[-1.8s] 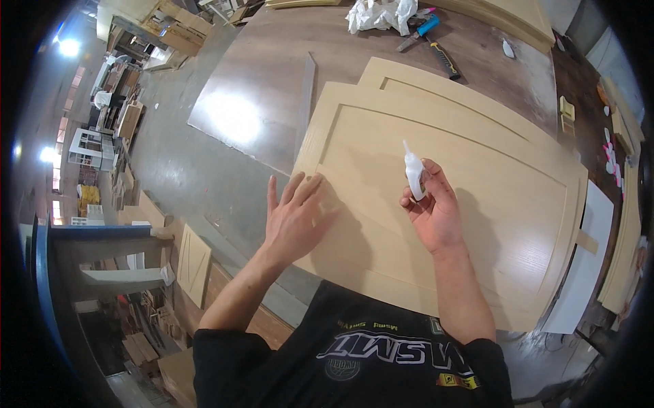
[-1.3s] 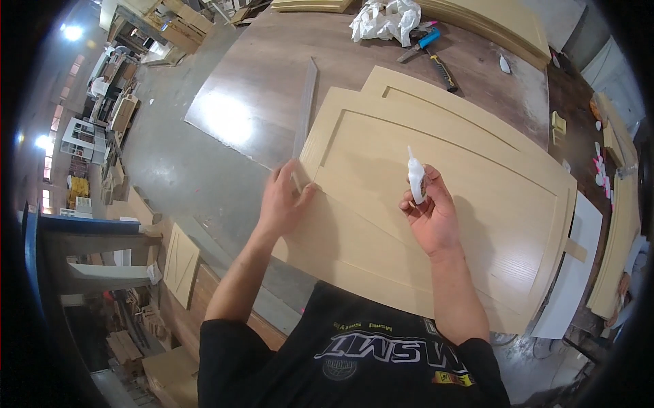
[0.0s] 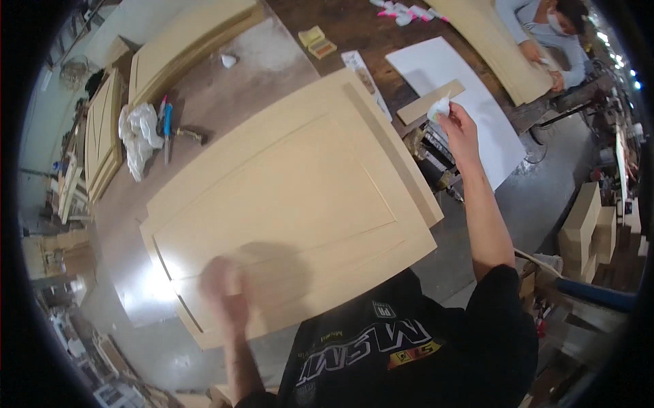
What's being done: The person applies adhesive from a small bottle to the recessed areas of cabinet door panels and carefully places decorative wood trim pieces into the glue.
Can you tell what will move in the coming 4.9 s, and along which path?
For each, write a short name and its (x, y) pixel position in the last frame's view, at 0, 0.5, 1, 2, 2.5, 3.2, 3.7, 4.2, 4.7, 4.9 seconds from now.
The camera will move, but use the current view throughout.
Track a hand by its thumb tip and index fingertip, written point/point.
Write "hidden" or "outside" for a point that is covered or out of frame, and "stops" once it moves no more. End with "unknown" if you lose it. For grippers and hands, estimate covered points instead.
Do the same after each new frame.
small white glue bottle: (439, 108) (376, 86) (388, 89) (394, 67) (228, 213) (208, 242) (205, 248) (295, 151) (383, 108) (382, 109)
long pointed wood trim strip: (161, 258) (161, 258) (161, 258) (161, 258) (169, 270) (159, 330) (147, 333) (125, 331) (118, 302) (120, 302)
left hand: (239, 275)/(227, 261) (391, 258)/(389, 233) (396, 261)/(395, 234) (169, 277)/(165, 279) (182, 271)/(177, 275) (180, 329)/(171, 333) (173, 334)/(163, 336) (161, 341)/(149, 340) (152, 316)/(135, 312) (155, 317)/(137, 313)
right hand: (438, 114)/(440, 101) (379, 89)/(383, 80) (389, 91)/(394, 83) (391, 77)/(384, 67) (200, 227)/(200, 220) (183, 255)/(187, 249) (181, 257)/(185, 252) (276, 152)/(271, 147) (378, 104)/(377, 99) (376, 106)/(376, 98)

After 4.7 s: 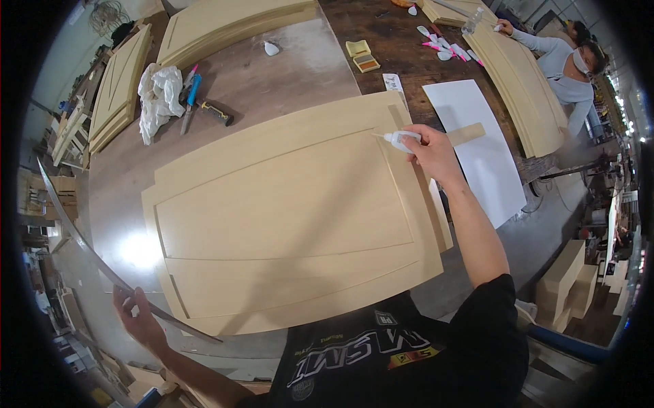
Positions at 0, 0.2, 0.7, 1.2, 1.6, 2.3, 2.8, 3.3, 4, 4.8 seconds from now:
small white glue bottle: (404, 141) (403, 142) (402, 140) (418, 107) (407, 98) stops
long pointed wood trim strip: (104, 268) (107, 269) (110, 269) (103, 280) (119, 299) (217, 184) (257, 232) (240, 210) (239, 212) (255, 183)
left hand: (136, 289)/(118, 281) (139, 291)/(120, 283) (144, 291)/(123, 281) (133, 296)/(117, 280) (143, 310)/(122, 289) (310, 196)/(284, 169) (241, 241)/(217, 226) (231, 231)/(211, 215) (229, 229)/(207, 219) (214, 227)/(197, 217)
right hand: (404, 138)/(403, 133) (402, 140)/(402, 132) (402, 138)/(401, 130) (421, 109)/(422, 100) (412, 101)/(416, 91) (350, 192)/(346, 158) (369, 197)/(359, 167) (329, 175)/(314, 150) (320, 177)/(310, 154) (301, 184)/(293, 159)

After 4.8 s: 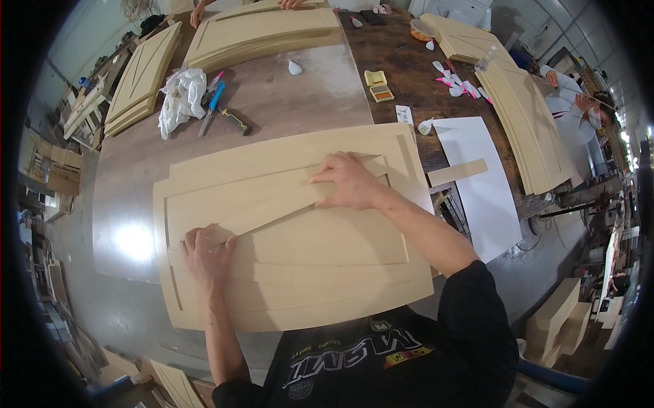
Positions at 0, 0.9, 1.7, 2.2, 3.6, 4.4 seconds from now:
long pointed wood trim strip: (276, 201) (273, 209) (276, 215) (269, 225) (274, 220) (275, 221)
left hand: (227, 239)/(211, 227) (231, 243)/(215, 230) (195, 269)/(183, 255) (210, 268)/(197, 257) (183, 249)/(181, 252) (184, 254)/(181, 247)
right hand: (320, 207)/(314, 182) (324, 202)/(313, 175) (375, 165)/(394, 136) (395, 160)/(406, 137) (400, 157)/(408, 136) (406, 157)/(412, 136)

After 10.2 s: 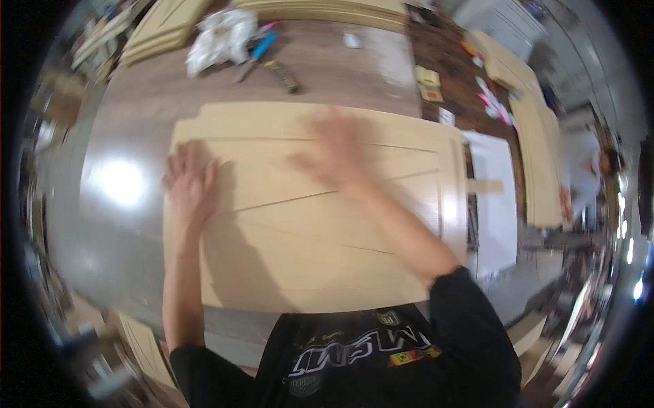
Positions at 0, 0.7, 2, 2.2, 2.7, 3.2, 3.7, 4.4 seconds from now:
left hand: (212, 163)/(190, 143) (235, 159)/(216, 136) (197, 157)/(183, 141) (193, 155)/(182, 141) (196, 153)/(181, 141) (190, 197)/(186, 191) (190, 195)/(184, 189) (193, 196)/(188, 185)
right hand: (294, 160)/(304, 124) (399, 127)/(412, 106) (233, 179)/(232, 141) (295, 150)/(300, 121) (414, 117)/(420, 104) (415, 118)/(418, 111) (416, 118)/(419, 111) (423, 117)/(427, 108)

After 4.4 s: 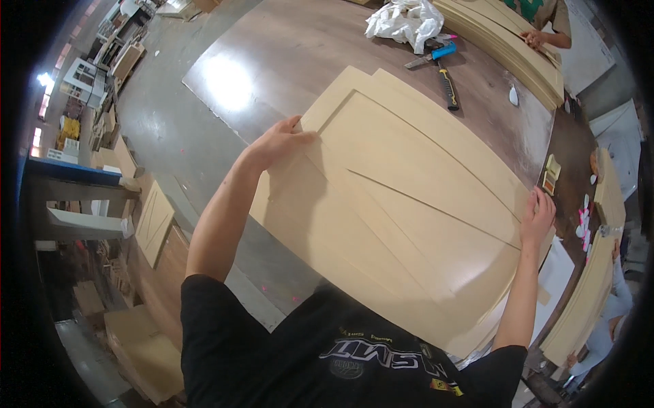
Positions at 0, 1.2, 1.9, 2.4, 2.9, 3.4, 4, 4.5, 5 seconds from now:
small white glue bottle: (552, 238) (552, 238) (552, 238) (552, 238) (539, 239) (576, 199) (346, 160) (283, 174) (275, 178)
long pointed wood trim strip: (409, 188) (409, 188) (409, 188) (457, 212) (419, 206) (412, 182) (345, 197) (310, 229) (291, 232)
beige cabinet door panel: (394, 212) (394, 212) (394, 212) (425, 228) (399, 229) (401, 212) (357, 217) (332, 214) (322, 216)
left hand: (314, 136)/(311, 124) (314, 127)/(320, 123) (314, 140)/(316, 122) (308, 132)/(306, 120) (292, 141)/(280, 146) (281, 156)/(269, 175) (270, 184)/(266, 183) (245, 198)/(238, 186) (241, 204)/(230, 194)
right hand: (531, 195)/(537, 189) (345, 155)/(335, 144) (321, 156)/(320, 143) (549, 244)/(555, 240) (540, 239)/(534, 239) (579, 202)/(580, 193) (339, 163)/(336, 152) (275, 181)/(275, 170) (268, 188)/(268, 170)

